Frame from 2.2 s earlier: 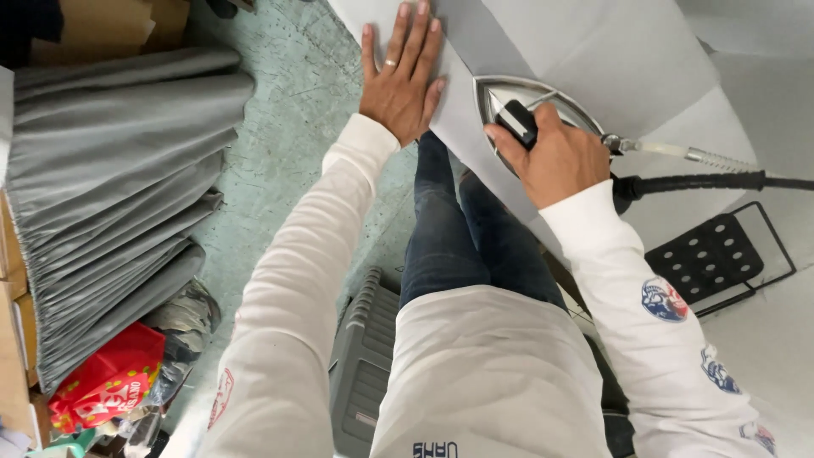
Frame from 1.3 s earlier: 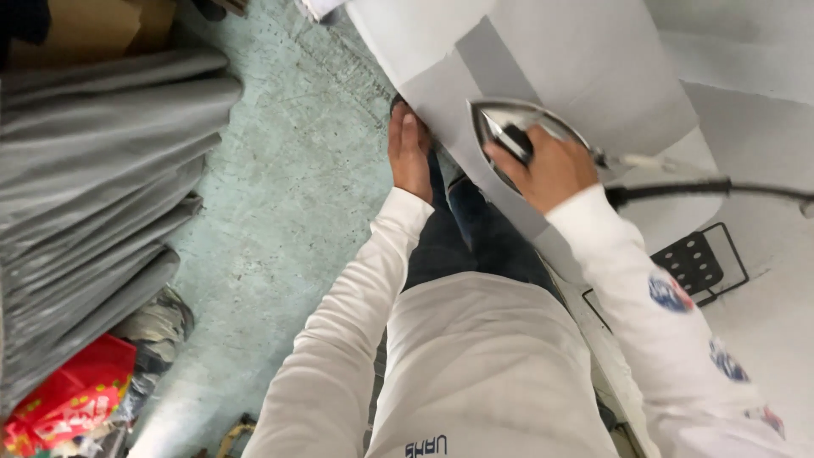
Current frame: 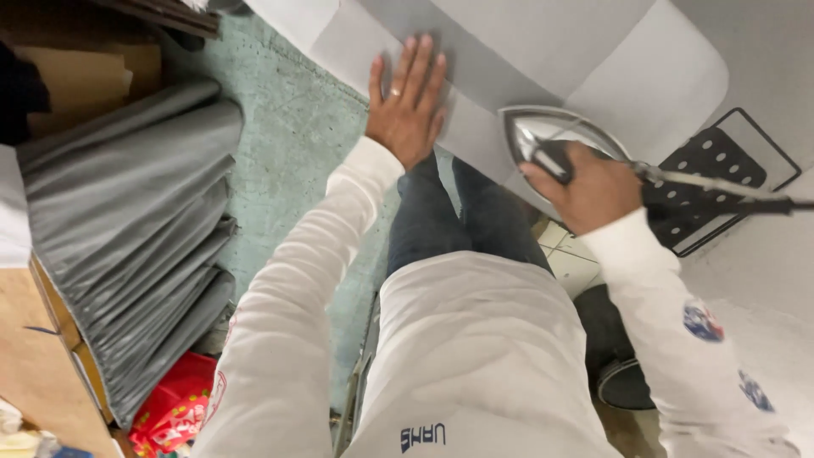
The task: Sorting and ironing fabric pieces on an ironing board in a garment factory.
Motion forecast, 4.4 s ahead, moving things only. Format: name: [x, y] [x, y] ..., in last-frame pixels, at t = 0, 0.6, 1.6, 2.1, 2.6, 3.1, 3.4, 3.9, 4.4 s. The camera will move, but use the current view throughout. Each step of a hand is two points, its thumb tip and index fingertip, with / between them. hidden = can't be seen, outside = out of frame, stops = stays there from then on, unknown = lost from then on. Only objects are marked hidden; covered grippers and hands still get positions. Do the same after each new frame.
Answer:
steam iron: [560, 146] [580, 100] [538, 177] [556, 160] [547, 147] [519, 99] [492, 81] [429, 19] [489, 93]
left hand: [445, 107]/[440, 51] [428, 95]/[421, 42] [541, 111]/[588, 27] [551, 57]/outside [412, 91]/[379, 48] [394, 45]/[382, 4] [373, 40]/outside unknown
right hand: [526, 170]/[562, 161] [574, 86]/[601, 96] [498, 197]/[537, 189] [524, 168]/[561, 167] [503, 178]/[550, 167] [473, 132]/[521, 114] [440, 111]/[494, 96] [376, 10]/[432, 10] [426, 109]/[471, 101]

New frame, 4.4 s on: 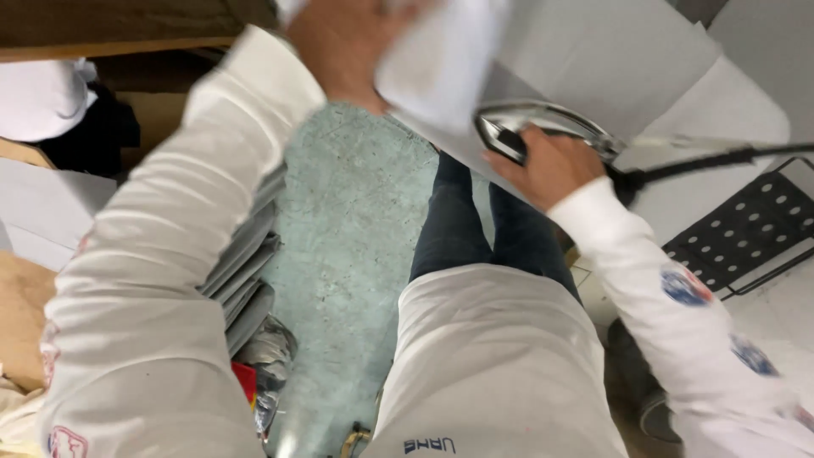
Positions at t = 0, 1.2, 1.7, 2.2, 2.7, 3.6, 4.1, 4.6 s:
steam iron: [544, 137] [722, 251] [712, 229] [724, 231] stops
folded white pressing pad: [439, 61] [572, 153] [580, 157] [459, 79] outside [332, 0] stops
grey fabric panel with dark stripe: [579, 70] [579, 70] [579, 70] [579, 70] [579, 70] [579, 70] [550, 73] [546, 123]
left hand: [385, 112]/outside [531, 191]/[613, 136] [532, 193]/[604, 132] [416, 126]/[471, 41] [378, 40]/outside [404, 94]/[355, 85] [438, 143]/[429, 136] [451, 206]/[445, 199]
right hand: [488, 156]/[528, 146] [779, 222]/[760, 267] [812, 207]/[773, 225] [641, 250]/[672, 240] [512, 195]/[549, 169] [685, 286]/[705, 266] outside outside

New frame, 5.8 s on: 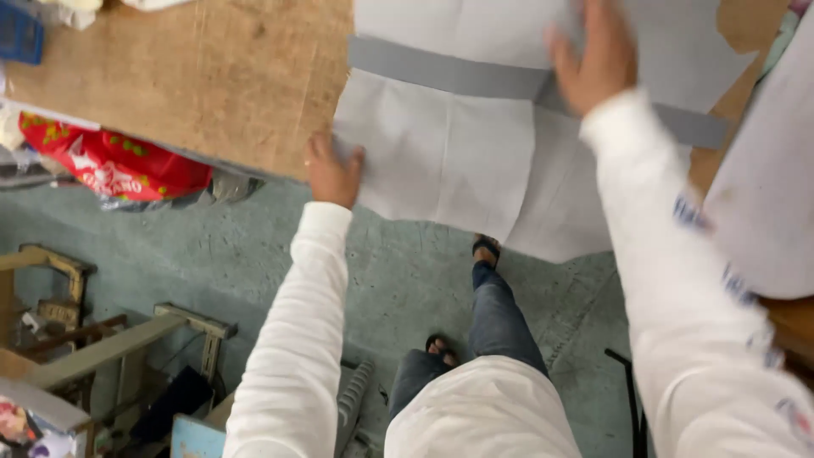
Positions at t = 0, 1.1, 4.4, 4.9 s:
grey fabric panel with dark stripe: [448, 83] [429, 72] hidden hidden
grey fabric panel with dark stripe: [649, 114] [619, 116] hidden outside
left hand: [365, 153]/[337, 126] [439, 174]/[446, 135] unknown

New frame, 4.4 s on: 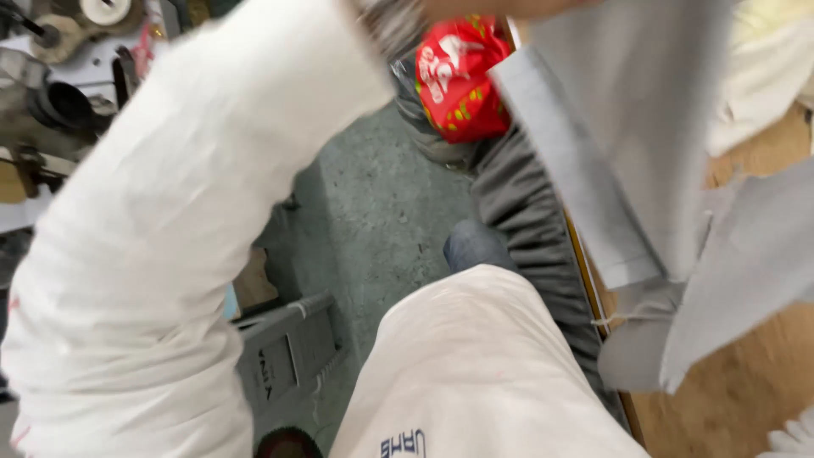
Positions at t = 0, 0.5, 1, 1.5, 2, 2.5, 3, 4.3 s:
grey fabric panel with dark stripe: hidden [541, 80] [361, 89] outside outside outside outside outside

